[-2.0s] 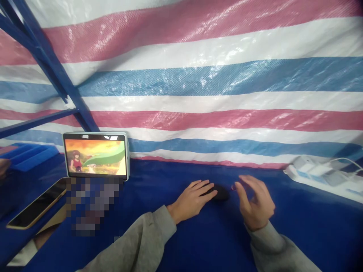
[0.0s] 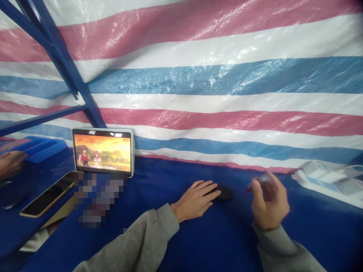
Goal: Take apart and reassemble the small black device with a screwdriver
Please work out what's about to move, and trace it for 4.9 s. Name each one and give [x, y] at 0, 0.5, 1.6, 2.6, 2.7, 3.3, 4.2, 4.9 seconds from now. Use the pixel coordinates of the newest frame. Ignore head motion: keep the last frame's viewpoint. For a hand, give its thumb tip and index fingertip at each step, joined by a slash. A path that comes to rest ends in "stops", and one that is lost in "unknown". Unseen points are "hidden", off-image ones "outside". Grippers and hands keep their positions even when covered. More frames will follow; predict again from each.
black computer mouse: [221, 193] [213, 187] [211, 190] [211, 189] [211, 189] [211, 189] [214, 189] [215, 189]
small red and blue screwdriver: [251, 187] [232, 200] [236, 216] stops
left hand: [213, 203]/[221, 193] [207, 187]/[211, 181] [201, 187]/[207, 184] [201, 187]/[204, 191] [200, 187]/[203, 191] [200, 188]/[203, 190] [204, 190]/[208, 188] [206, 190]/[209, 186]
right hand: [253, 182]/[266, 172] [227, 189]/[227, 185] [216, 196]/[215, 182] [216, 196]/[215, 182] [216, 196]/[215, 182] [216, 196]/[215, 182] [219, 195]/[218, 182] [220, 195]/[219, 182]

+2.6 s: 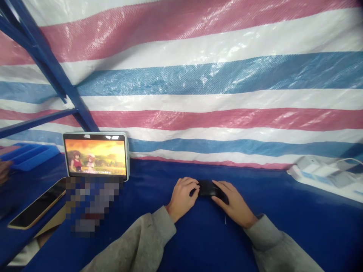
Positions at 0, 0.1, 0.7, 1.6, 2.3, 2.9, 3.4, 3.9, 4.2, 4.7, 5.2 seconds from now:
left hand: [198, 188]/[201, 192] [197, 188]/[201, 191] [197, 189]/[200, 190] [201, 190]/[205, 188] [203, 190]/[206, 187] [201, 189]/[205, 188] [202, 189]/[205, 189] [202, 189]/[205, 189] [202, 190]/[206, 186] [203, 189]/[205, 183] [210, 201]/[215, 188]
right hand: [213, 196]/[212, 182] [213, 196]/[212, 182] [213, 196]/[212, 182] [217, 195]/[215, 181] [218, 195]/[217, 181] [217, 195]/[215, 182] [217, 195]/[216, 182] [217, 195]/[215, 182] [217, 196]/[215, 182] [217, 196]/[216, 180] [221, 190]/[217, 184]

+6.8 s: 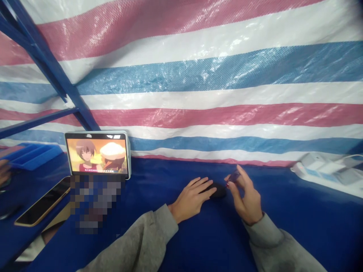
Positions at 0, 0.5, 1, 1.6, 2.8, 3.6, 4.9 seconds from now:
black computer mouse: [216, 190] [217, 193] [219, 194] [220, 195] [222, 196] [223, 196] [225, 194]
small red and blue screwdriver: [230, 181] [233, 178] [237, 180] [238, 184] [238, 185] [242, 186] [248, 183]
left hand: [208, 197]/[218, 191] [210, 200]/[219, 193] [214, 204]/[220, 195] [215, 206]/[221, 198] [213, 207]/[222, 197] [213, 207]/[222, 197] [215, 204]/[226, 195]
right hand: [231, 183]/[237, 166] [231, 182]/[238, 166] [235, 184]/[242, 168] [237, 186]/[246, 172] [240, 185]/[252, 173] [243, 185]/[251, 174] [248, 184]/[257, 170]

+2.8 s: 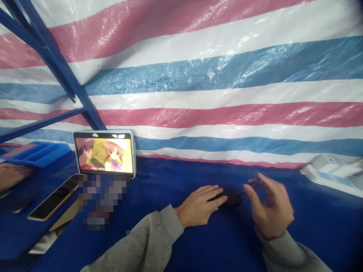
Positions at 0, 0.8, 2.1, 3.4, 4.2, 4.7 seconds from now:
right hand: [248, 187]/[261, 175] [251, 187]/[260, 176] [256, 186]/[267, 172] [258, 185]/[262, 168] [257, 185]/[267, 169] [256, 186]/[261, 171]

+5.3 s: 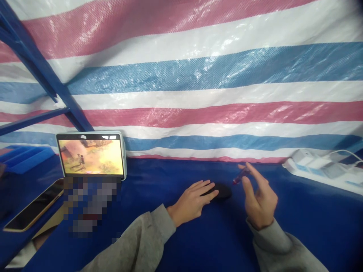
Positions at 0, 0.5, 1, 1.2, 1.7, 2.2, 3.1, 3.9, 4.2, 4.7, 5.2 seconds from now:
right hand: [243, 179]/[247, 164] [241, 179]/[250, 165] [241, 178]/[244, 163] [238, 179]/[246, 166] [237, 179]/[246, 163] [240, 179]/[255, 163] [234, 182]/[238, 172] [239, 180]/[240, 165] [238, 180]/[238, 168] [237, 181]/[240, 172] [234, 180]/[237, 168]

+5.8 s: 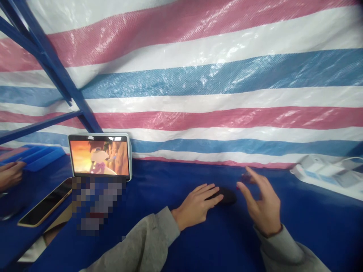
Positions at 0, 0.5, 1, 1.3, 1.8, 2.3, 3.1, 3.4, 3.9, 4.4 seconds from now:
black computer mouse: [224, 196] [224, 195] [209, 183] [209, 183] [212, 189] [215, 191] [215, 193] [215, 191] [216, 191] [218, 189]
small red and blue screwdriver: [242, 182] [243, 183] [228, 195] [222, 208] [216, 210] stops
left hand: [211, 205]/[224, 197] [213, 205]/[223, 197] [206, 194]/[210, 180] [204, 184]/[205, 177] [205, 184]/[208, 180] [208, 188]/[210, 181] [211, 206]/[211, 178] [213, 204]/[211, 178] [205, 184]/[207, 180] [205, 191]/[207, 184]
right hand: [241, 184]/[246, 167] [247, 183]/[257, 166] [228, 189]/[234, 184] [225, 209]/[229, 207] [223, 193]/[221, 183] [220, 196]/[219, 184] [220, 196]/[217, 185] [223, 191]/[218, 181] [227, 186]/[223, 178] [228, 184]/[222, 178]

